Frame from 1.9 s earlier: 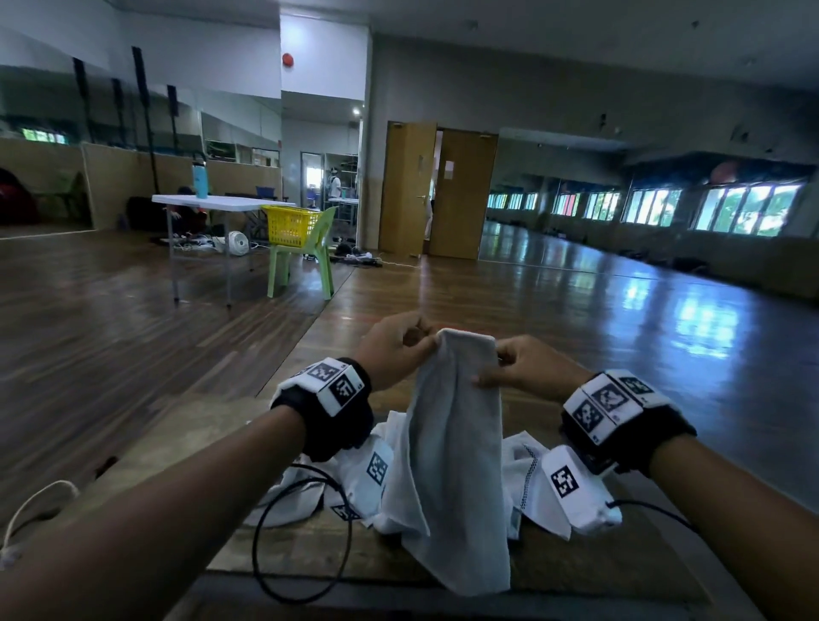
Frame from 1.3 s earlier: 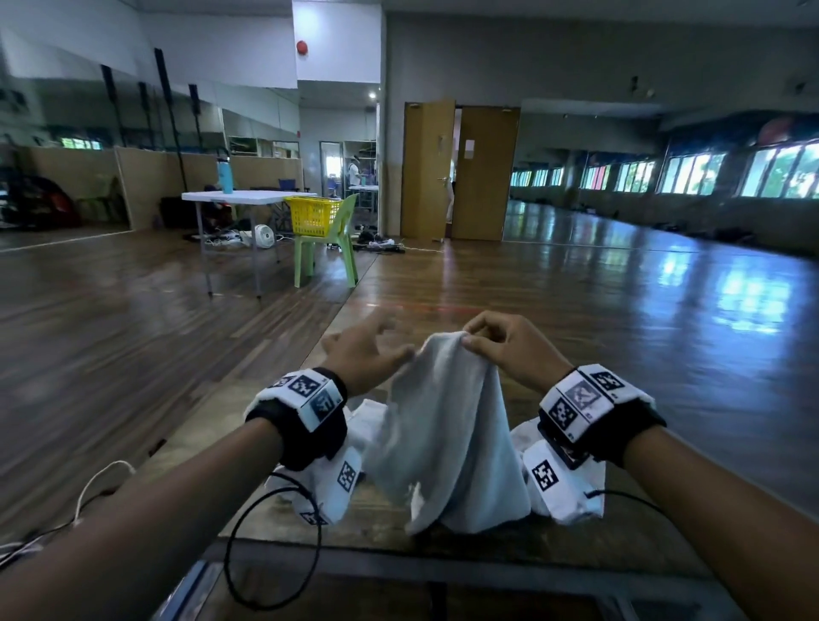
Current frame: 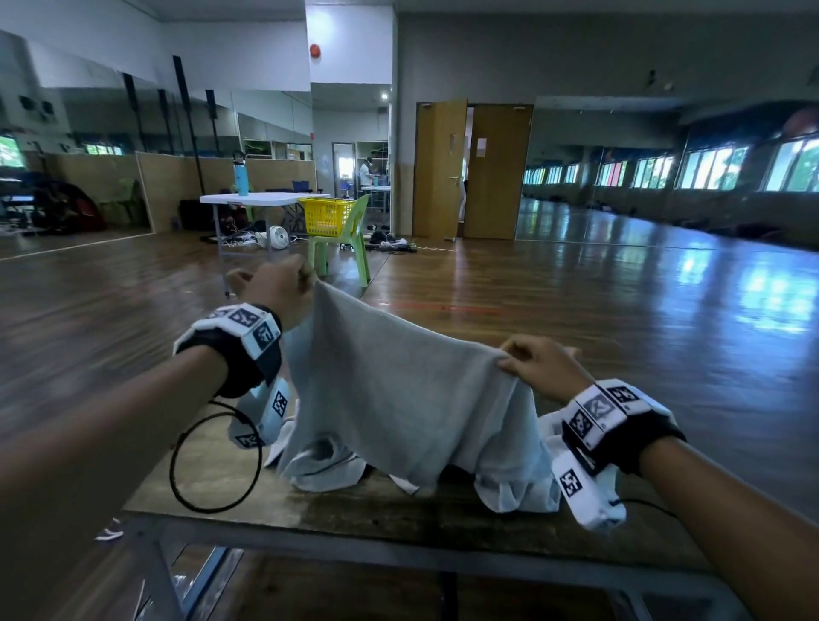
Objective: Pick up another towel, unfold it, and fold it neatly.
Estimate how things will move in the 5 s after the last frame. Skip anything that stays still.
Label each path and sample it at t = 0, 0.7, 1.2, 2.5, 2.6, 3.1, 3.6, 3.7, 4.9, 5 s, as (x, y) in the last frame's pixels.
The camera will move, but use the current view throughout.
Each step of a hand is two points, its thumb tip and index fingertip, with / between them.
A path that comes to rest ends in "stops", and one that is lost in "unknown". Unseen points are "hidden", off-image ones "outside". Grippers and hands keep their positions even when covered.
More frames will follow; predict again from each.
white towel with checkered stripe: (409, 397) (446, 451) (424, 416) (491, 483) (467, 483) (454, 466) (428, 413) (429, 381) (445, 300) (447, 281)
left hand: (310, 285)/(311, 284) (429, 338)/(427, 345) (374, 291)/(370, 307) (464, 315)/(453, 329) (457, 317)/(451, 323) (408, 275)/(409, 284) (300, 181)/(294, 191) (283, 144)/(272, 154) (319, 82)/(314, 83) (314, 68)/(309, 68)
right hand: (495, 363)/(497, 363) (474, 379)/(482, 382) (528, 379)/(532, 375) (487, 349)/(486, 349) (488, 366)/(487, 367) (502, 365)/(503, 365) (580, 247)/(586, 247) (591, 202)/(594, 198) (579, 88)/(588, 91) (587, 64)/(591, 65)

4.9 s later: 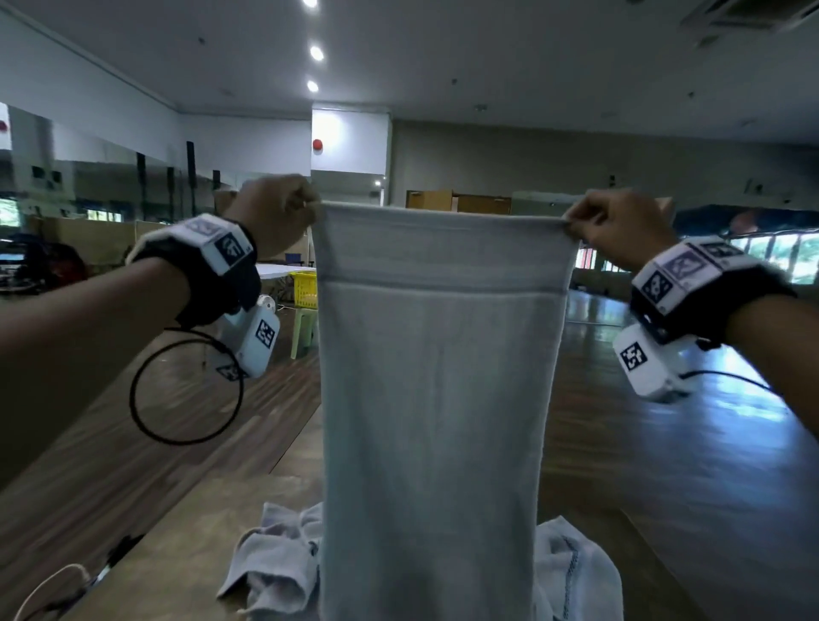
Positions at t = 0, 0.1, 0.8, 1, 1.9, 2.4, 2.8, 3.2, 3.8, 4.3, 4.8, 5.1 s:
white towel with checkered stripe: (435, 416) (437, 395) (426, 398) (415, 425) (408, 586) (413, 577) (417, 576) (420, 579) (419, 581) (418, 578) (412, 551) (435, 543)
left hand: (320, 205)/(315, 204) (316, 194)/(311, 192) (318, 204)/(310, 204) (321, 257)/(318, 257) outside outside (327, 619)/outside outside outside outside (311, 584)/(309, 579) (310, 477)/(304, 476)
right hand: (560, 222)/(568, 225) (566, 203)/(570, 204) (543, 214)/(546, 212) (515, 267)/(519, 270) outside (507, 616)/(498, 618) (538, 613)/(533, 611) outside outside outside (542, 583)/(537, 571) (574, 489)/(562, 475)

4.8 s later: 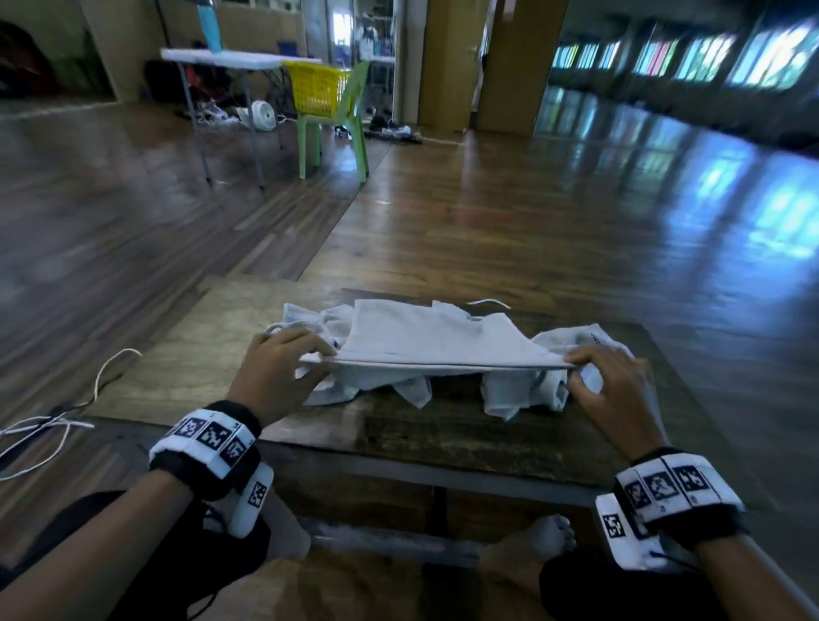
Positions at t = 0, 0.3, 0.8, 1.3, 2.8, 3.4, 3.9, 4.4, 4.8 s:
white towel with checkered stripe: (438, 342) (472, 328) (448, 371) (439, 403) (438, 410) (438, 414) (439, 408) (437, 439) (442, 446)
left hand: (333, 364)/(332, 361) (317, 251)/(310, 250) (339, 257)/(335, 255) (341, 416)/(336, 417) (338, 409)/(335, 409) (337, 453)/(333, 442) (341, 419)/(340, 407) (346, 390)/(336, 393) (354, 390)/(357, 376)
right hand: (572, 374)/(567, 365) (654, 280)/(639, 264) (599, 282)/(586, 275) (550, 432)/(541, 424) (557, 434)/(548, 424) (549, 494)/(539, 462) (554, 439)/(548, 427) (546, 411)/(539, 405) (537, 399)/(534, 397)

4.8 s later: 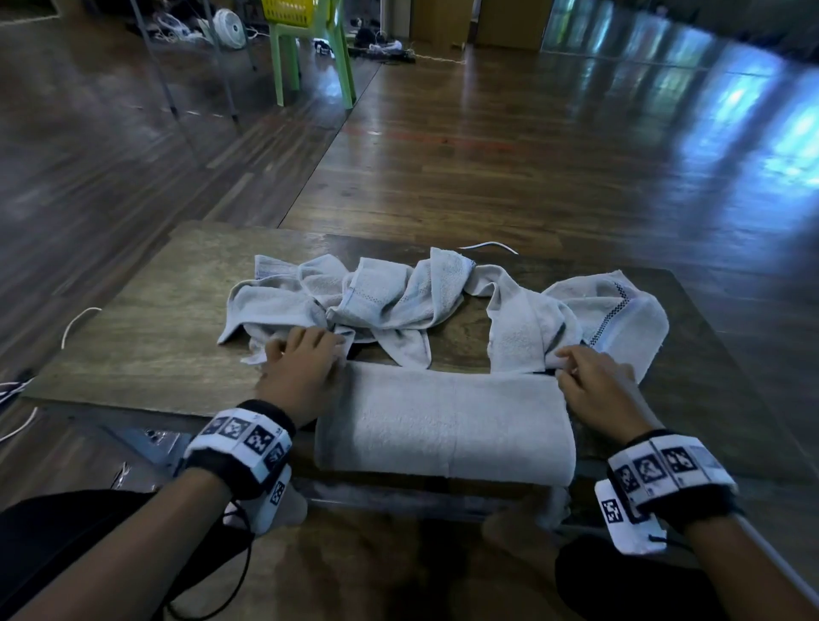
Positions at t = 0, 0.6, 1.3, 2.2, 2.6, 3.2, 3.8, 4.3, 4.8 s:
white towel with checkered stripe: (445, 423) (440, 415) (444, 420) (412, 397) (419, 399) (429, 396) (400, 394) (376, 391) (358, 397)
left hand: (341, 362)/(344, 344) (432, 418)/(425, 373) (391, 436)/(372, 403) (508, 507)/(506, 454) (511, 488)/(520, 448) (520, 444)/(548, 414) (439, 432)/(424, 402) (335, 404)/(331, 412) (298, 405)/(293, 417)
right hand: (556, 367)/(552, 363) (444, 425)/(443, 384) (504, 415)/(518, 398) (524, 379)/(531, 390) (530, 374)/(533, 367) (544, 333)/(533, 333) (502, 346)/(483, 324) (381, 313)/(380, 313) (336, 328)/(342, 329)

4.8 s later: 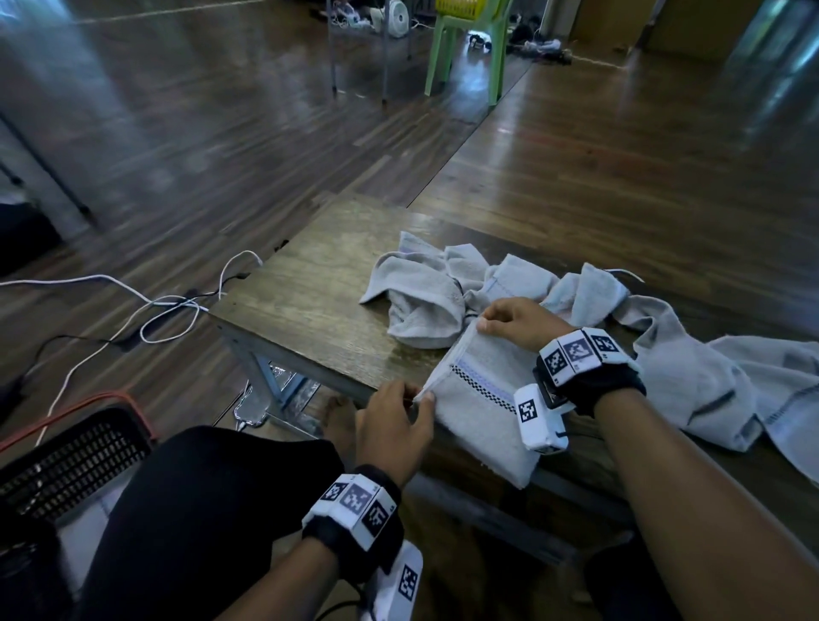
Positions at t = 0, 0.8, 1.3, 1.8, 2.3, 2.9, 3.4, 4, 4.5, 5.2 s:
white towel with checkered stripe: (484, 399) (482, 403) (588, 410) (576, 446) (574, 449) (576, 446) (578, 443) (592, 448) (581, 440) (588, 448)
left hand: (430, 390)/(421, 400) (423, 387)/(416, 380) (536, 336)/(538, 327) (543, 369)/(540, 366) (543, 374)/(542, 374) (538, 372)/(535, 368) (538, 368)/(533, 364) (590, 428)/(574, 381) (548, 388)/(531, 346) (542, 413)/(524, 424)
right hand: (474, 324)/(478, 327) (481, 337)/(491, 339) (671, 385)/(662, 363) (634, 404)/(640, 403) (630, 407)/(627, 401) (627, 400)/(630, 397) (631, 391)/(632, 390) (625, 434)/(626, 402) (634, 432)/(636, 399) (630, 442)/(647, 472)

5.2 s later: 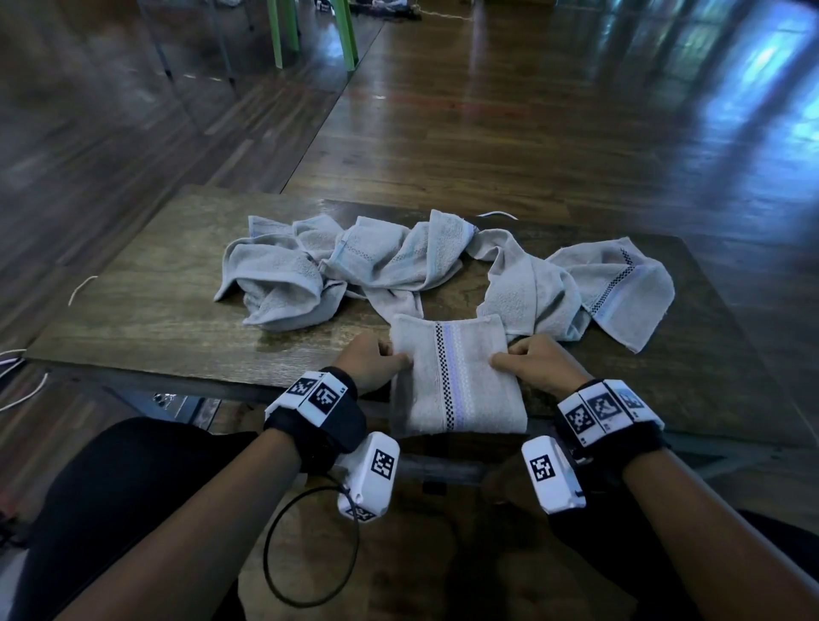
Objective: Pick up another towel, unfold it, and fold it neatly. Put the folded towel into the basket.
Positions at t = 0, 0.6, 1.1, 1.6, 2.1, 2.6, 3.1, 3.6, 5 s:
white towel with checkered stripe: (454, 375) (450, 416) (460, 349) (200, 332) outside outside outside outside outside
left hand: (409, 356)/(393, 372) (392, 396)/(393, 400) (351, 296)/(362, 304) (24, 300)/(49, 289) unknown
right hand: (489, 359)/(507, 380) (502, 393)/(496, 396) (592, 302)/(559, 305) (321, 258)/(306, 275) outside outside outside (0, 568)/outside (3, 601)/outside

